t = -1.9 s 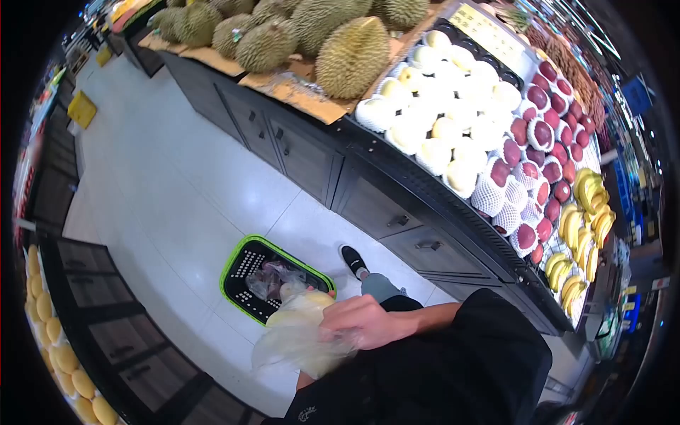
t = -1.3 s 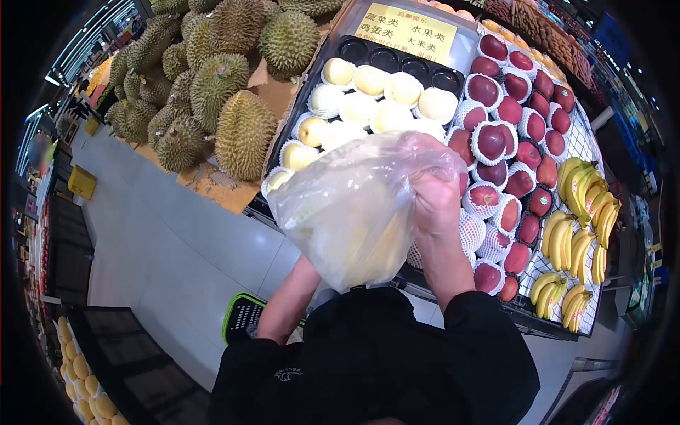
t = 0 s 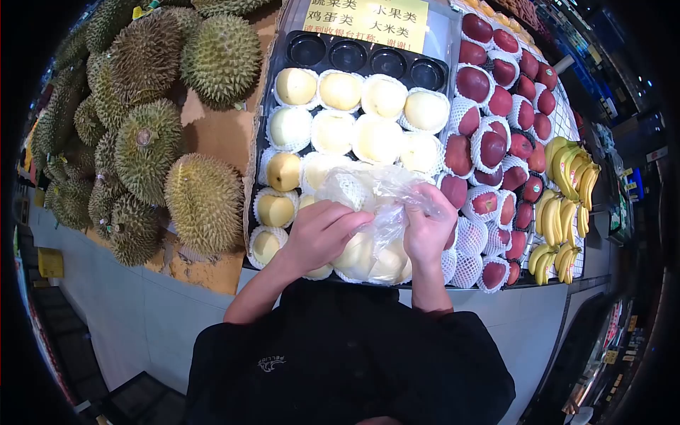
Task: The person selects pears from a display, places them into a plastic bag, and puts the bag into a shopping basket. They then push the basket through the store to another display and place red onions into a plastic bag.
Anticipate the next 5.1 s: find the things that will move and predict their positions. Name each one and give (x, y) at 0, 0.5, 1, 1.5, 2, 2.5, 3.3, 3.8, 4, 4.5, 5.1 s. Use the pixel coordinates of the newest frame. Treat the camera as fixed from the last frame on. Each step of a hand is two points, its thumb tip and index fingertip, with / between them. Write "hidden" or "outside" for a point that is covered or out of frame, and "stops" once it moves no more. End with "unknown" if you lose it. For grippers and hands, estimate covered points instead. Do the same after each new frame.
clear plastic bag: (372, 218) (354, 211) (354, 227) (347, 228) (349, 227) (358, 236) (360, 210) (352, 219) (351, 219) (357, 220) (358, 223)
pale pear in foam net: hidden hidden hidden hidden hidden hidden (320, 40) (302, 46) stops
yellow pear in foam net: (346, 191) (343, 200) (343, 200) (343, 200) (343, 200) (343, 200) (343, 200) (343, 200) (343, 200) (343, 200) (343, 209)
left hand: (360, 228)/(367, 211) (330, 259)/(337, 253) (324, 275)/(325, 272) (304, 261)/(301, 258) (339, 283)/(297, 255) (320, 275)/(292, 252) (323, 279)/(317, 276) (306, 284)/(298, 281) (305, 281)/(297, 279) (310, 290)/(309, 285) (307, 281)/(306, 275)
right hand: (406, 194)/(406, 185) (380, 248)/(361, 245) (356, 222)/(328, 217) (359, 239)/(313, 236) (331, 243)/(305, 249) (351, 234)/(309, 230) (320, 61)/(331, 22) (330, 50)/(288, 37) (329, 52)/(288, 40) (353, 177)/(319, 194) (355, 224)/(346, 191)

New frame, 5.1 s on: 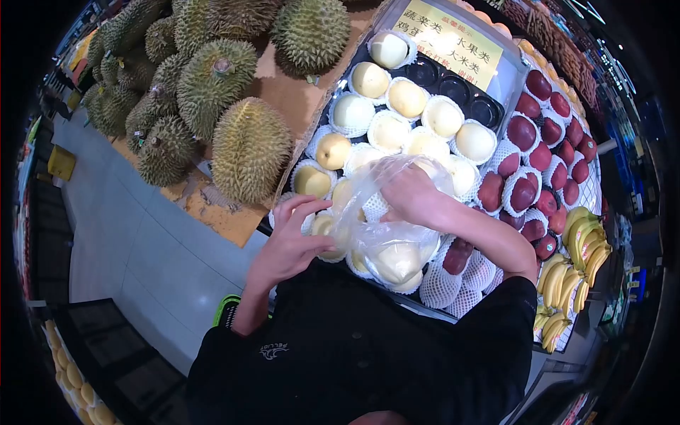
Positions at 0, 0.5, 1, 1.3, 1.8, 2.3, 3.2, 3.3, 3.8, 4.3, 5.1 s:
clear plastic bag: (388, 218) (389, 220) (398, 222) (409, 237) (470, 153) (480, 147) (436, 198) (436, 198) (407, 186) (405, 182) (429, 229)
yellow pear in foam net: (377, 202) (370, 204) (390, 215) (436, 177) (417, 207) (393, 218) (483, 89) (484, 51) (425, 68) (422, 69) (429, 69)
left hand: (327, 251)/(329, 243) (332, 240)/(328, 235) (345, 253)/(342, 233) (359, 247)/(346, 201) (408, 270)/(412, 125) (394, 294)/(395, 143) (379, 180)/(363, 130) (370, 189)/(359, 145) (310, 215)/(296, 207) (321, 214)/(305, 200) (364, 226)/(360, 212)
right hand: (385, 217)/(387, 186) (388, 210)/(378, 188) (403, 228)/(389, 181) (426, 207)/(466, 140) (432, 234)/(432, 249) (412, 241)/(418, 274) (492, 141)/(486, 48) (487, 91)/(486, 27) (444, 87)/(420, 51) (436, 72)/(413, 52) (453, 241)/(439, 224)

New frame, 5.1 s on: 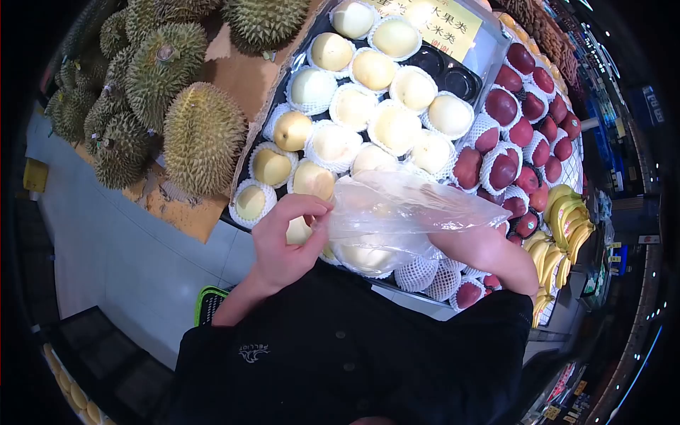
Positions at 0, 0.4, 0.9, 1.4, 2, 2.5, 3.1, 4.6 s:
clear plastic bag: (398, 218) (399, 212) (393, 214) (405, 222) (407, 220) (411, 250) stops
cream pear in foam net: hidden hidden hidden (405, 175) (426, 160) (418, 135) (395, 154) (378, 158)
left hand: (324, 218)/(316, 204) (333, 217)/(328, 204) (328, 222)/(323, 207) (336, 217)/(333, 204) (311, 202)/(281, 186) (345, 168)/(335, 128) (354, 121)/(361, 112) (395, 186)/(352, 115)
right hand: (427, 227)/(411, 208) (396, 217)/(371, 201) (379, 203)/(369, 193) (412, 208)/(393, 187) (429, 206)/(424, 120) (464, 136)/(409, 97) (440, 145)/(381, 113) (369, 206)/(422, 100)

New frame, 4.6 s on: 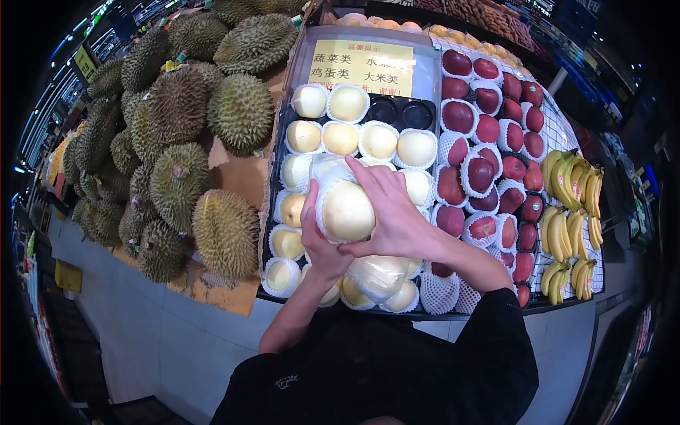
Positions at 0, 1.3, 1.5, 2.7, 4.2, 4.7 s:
clear plastic bag: (377, 274) (343, 219) (347, 217) (392, 258) (371, 265) (367, 267)
cream pear in foam net: (346, 210) (383, 102) stops
pale green pear in foam net: hidden hidden hidden hidden (368, 266) (384, 213)
left hand: (371, 226)/(314, 187) (334, 286)/(335, 273) (338, 281)/(339, 271) (369, 305)/(367, 282) (352, 294)/(341, 259) (351, 283)/(348, 257)
right hand: (350, 247)/(352, 157) (382, 122)/(384, 86) (382, 120)/(387, 84) (407, 276)/(395, 259) (373, 287)/(371, 244) (401, 219)/(378, 186)

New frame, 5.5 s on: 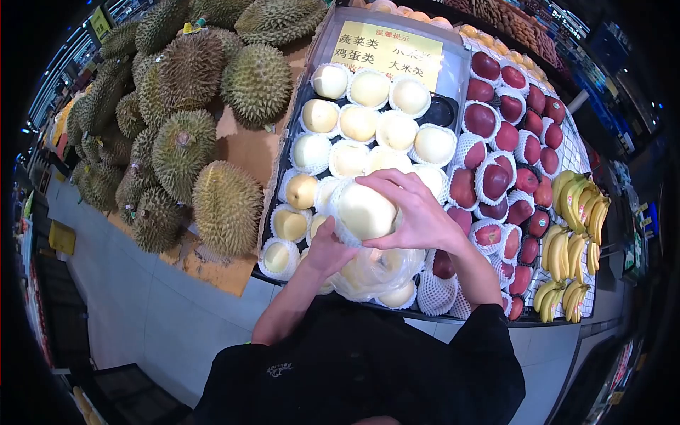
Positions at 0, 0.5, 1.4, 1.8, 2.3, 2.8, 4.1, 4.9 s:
clear plastic bag: (374, 274) (374, 274) (374, 274) (374, 274) (374, 274) (374, 274) (387, 249) (376, 252)
pale green pear in foam net: (363, 210) (369, 201) (357, 202) (363, 218) (415, 173) (451, 104) (442, 107) (442, 109)
left hand: (326, 213)/(359, 196) (323, 196)/(358, 184) (314, 194)/(359, 180) (319, 192)/(366, 186) (327, 213)/(359, 201) (332, 274)/(327, 234) (341, 263)/(330, 231) (332, 263)/(331, 259)
right hand: (370, 243)/(363, 180) (358, 234)/(391, 176) (360, 248)/(393, 169) (367, 256)/(381, 173) (413, 203)/(436, 147) (448, 123)/(468, 90) (440, 118)/(450, 94) (416, 228)/(411, 195)

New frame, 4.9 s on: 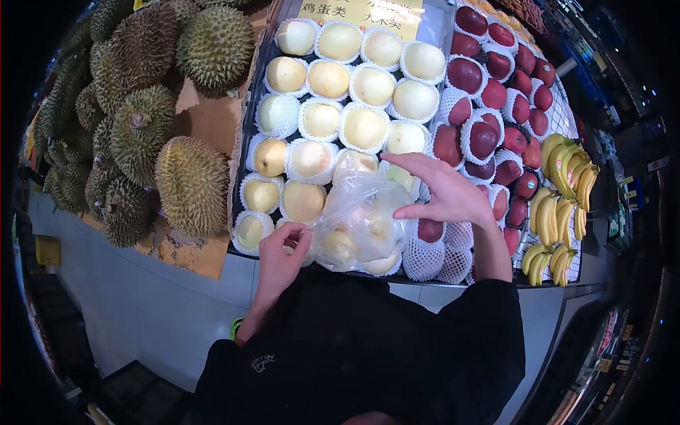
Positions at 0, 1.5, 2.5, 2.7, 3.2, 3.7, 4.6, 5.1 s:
clear plastic bag: (356, 221) (332, 216) (399, 265) (381, 254) (374, 316) (377, 385) (305, 381) (264, 365)
left hand: (309, 235)/(307, 230) (286, 226)/(278, 221) (319, 311)/(333, 300) (304, 295)/(319, 283) (339, 346)/(345, 334) (367, 403)/(367, 402) (342, 417)/(343, 415) (346, 386)/(348, 385)
right hand: (400, 193)/(393, 155) (373, 225)/(366, 216) (467, 223)/(467, 203) (448, 235)/(472, 212) (381, 322)/(357, 308) (405, 354)/(388, 357) (312, 370)/(309, 367) (279, 366)/(275, 365)

